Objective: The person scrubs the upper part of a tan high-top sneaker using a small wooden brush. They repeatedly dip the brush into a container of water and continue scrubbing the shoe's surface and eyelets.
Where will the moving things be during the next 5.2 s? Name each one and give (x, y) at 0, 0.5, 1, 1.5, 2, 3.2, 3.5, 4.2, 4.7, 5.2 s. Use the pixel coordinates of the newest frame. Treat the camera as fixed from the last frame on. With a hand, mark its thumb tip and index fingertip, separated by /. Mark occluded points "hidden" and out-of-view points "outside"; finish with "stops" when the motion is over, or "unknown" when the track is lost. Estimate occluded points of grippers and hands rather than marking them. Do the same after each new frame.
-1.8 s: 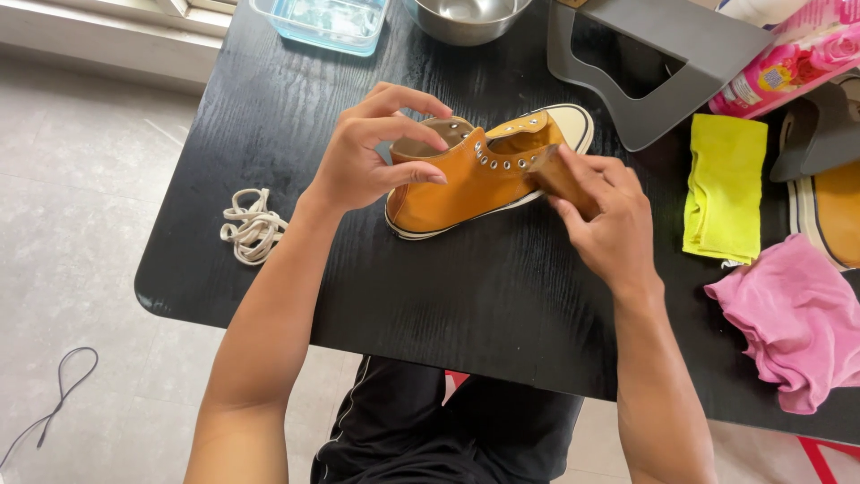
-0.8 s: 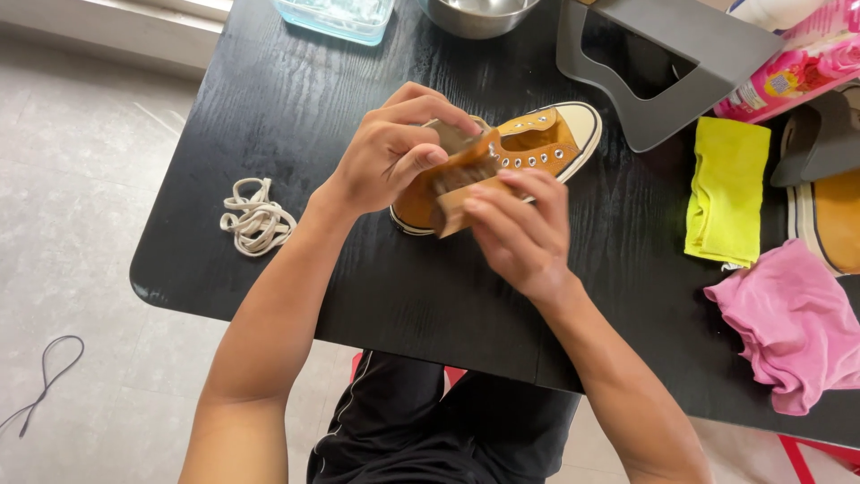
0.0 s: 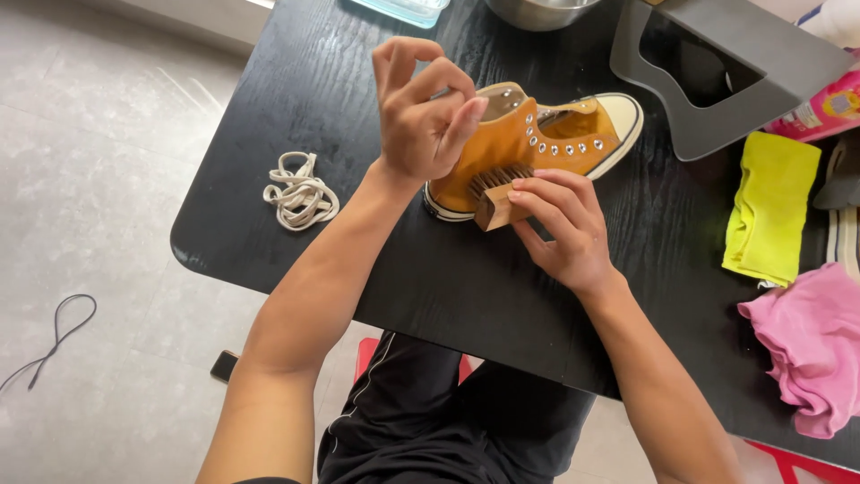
tan high-top sneaker: (520, 151) (506, 126) (511, 112) (525, 106) (523, 111) (528, 114) stops
small wooden brush with brown bristles: (508, 199) (503, 204) (504, 144) (483, 154) (491, 181) (494, 166) (500, 163) (552, 120) (489, 168) (468, 201)
left hand: (478, 95)/(455, 124) (467, 75)/(446, 114) (467, 80)/(471, 105) (470, 80)/(477, 107) (463, 73)/(475, 116) (466, 83)/(456, 137) (468, 78)/(445, 133) (467, 85)/(448, 140) (469, 91)/(443, 131) (475, 94)/(503, 108)
right hand: (509, 206)/(511, 193) (510, 211)/(510, 194) (511, 163)/(516, 138) (492, 172)/(492, 148) (500, 186)/(498, 165) (485, 191)/(505, 148) (488, 189)/(509, 146) (530, 148)/(578, 110) (486, 182)/(497, 150) (474, 202)/(462, 191)

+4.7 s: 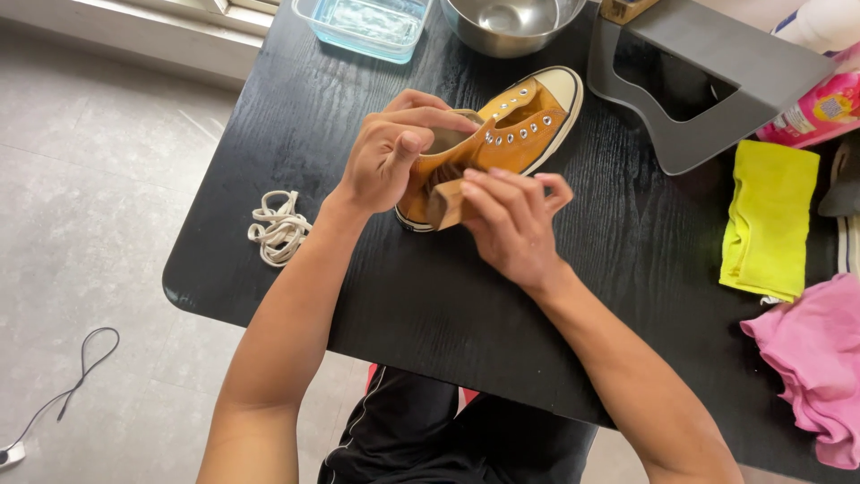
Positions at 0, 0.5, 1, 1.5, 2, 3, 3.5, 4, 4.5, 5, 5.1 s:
tan high-top sneaker: (482, 149) (486, 147) (482, 147) (476, 143) (476, 144) (467, 163) stops
small wooden brush with brown bristles: (457, 199) (437, 233) (442, 224) (472, 185) (471, 181) (585, 130) (578, 134) (567, 149) (556, 156) (540, 158) (577, 141)
left hand: (412, 134)/(405, 168) (421, 135)/(465, 141) (416, 124)/(446, 141) (454, 130)/(411, 162) (442, 116)/(419, 153) (437, 146)/(407, 165) (437, 143)/(403, 162) (365, 81)/(433, 111) (382, 80)/(449, 117) (408, 88)/(450, 124) (411, 89)/(450, 127)
right hand: (456, 212)/(463, 182) (443, 234)/(430, 223) (446, 233)/(438, 209) (480, 195)/(480, 167) (460, 204)/(462, 164) (559, 161)/(571, 115) (549, 163)/(568, 121) (535, 176)/(556, 136) (528, 183)/(547, 140) (515, 193)/(527, 147) (539, 170)/(561, 124)

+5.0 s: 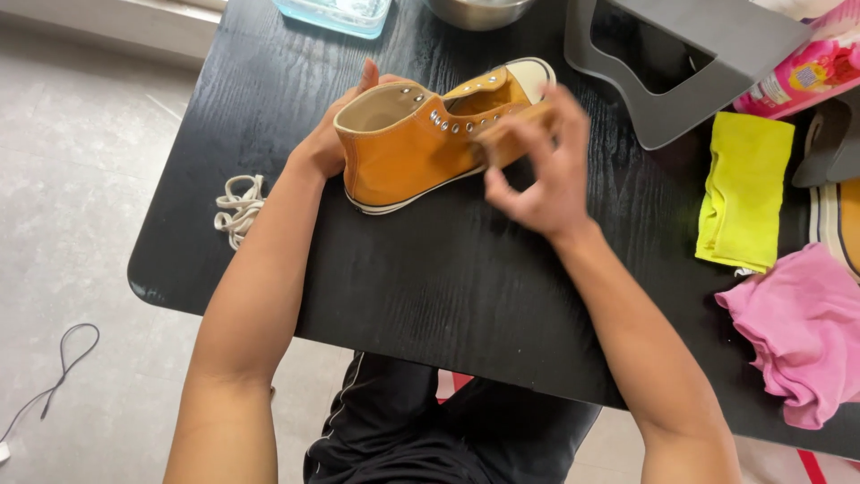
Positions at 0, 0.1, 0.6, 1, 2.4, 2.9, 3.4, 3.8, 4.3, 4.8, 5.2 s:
small wooden brush with brown bristles: (513, 134) (551, 116) (548, 111) (528, 106) (506, 118) (498, 118) (488, 122) (509, 109) (485, 121) (471, 125) (516, 106)
left hand: (372, 63)/(421, 101) (375, 63)/(421, 104) (395, 84)/(422, 105) (415, 122)/(425, 110) (415, 126)/(421, 112) (417, 127)/(422, 111) (411, 109)/(406, 118) (417, 119)/(421, 115) (418, 123)/(422, 115) (420, 127)/(423, 114) (416, 130)/(420, 119)
right hand: (489, 172)/(500, 124) (513, 147)/(534, 98) (512, 136)/(544, 99) (529, 122)/(536, 93) (500, 139)/(515, 110) (523, 128)/(496, 99) (483, 149)/(479, 100) (481, 132)/(492, 99) (471, 136)/(479, 102) (461, 137)/(466, 102) (490, 125)/(507, 89)

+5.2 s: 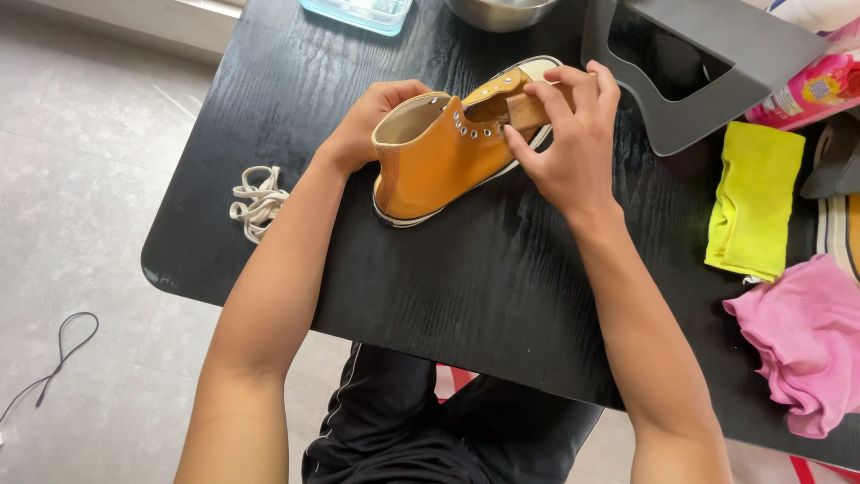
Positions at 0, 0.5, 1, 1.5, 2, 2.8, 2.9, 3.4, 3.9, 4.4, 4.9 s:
small wooden brush with brown bristles: (537, 108) (543, 106) (543, 107) (518, 117) (508, 125) (501, 134) (490, 143) (492, 136) (494, 148) (574, 108) (518, 138)
right hand: (510, 126)/(530, 90) (512, 123)/(534, 86) (511, 125)/(528, 93) (495, 136)/(513, 95) (486, 147)/(500, 105) (482, 151)/(496, 111) (471, 160)/(482, 120) (478, 153)/(490, 112) (484, 176)/(486, 125) (562, 139)/(582, 92) (511, 165)/(529, 125)

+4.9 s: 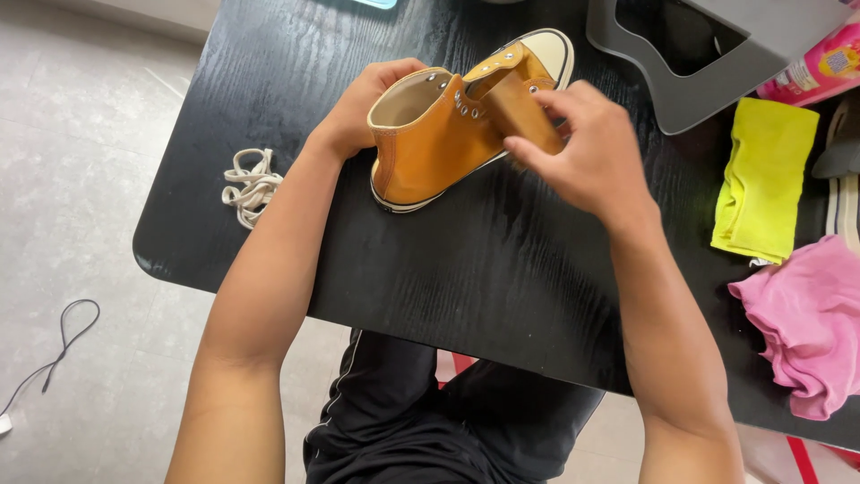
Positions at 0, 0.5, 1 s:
small wooden brush with brown bristles: (521, 116) (490, 151) (525, 101)
right hand: (513, 144)/(532, 102) (488, 169)/(489, 128) (513, 135)/(538, 98)

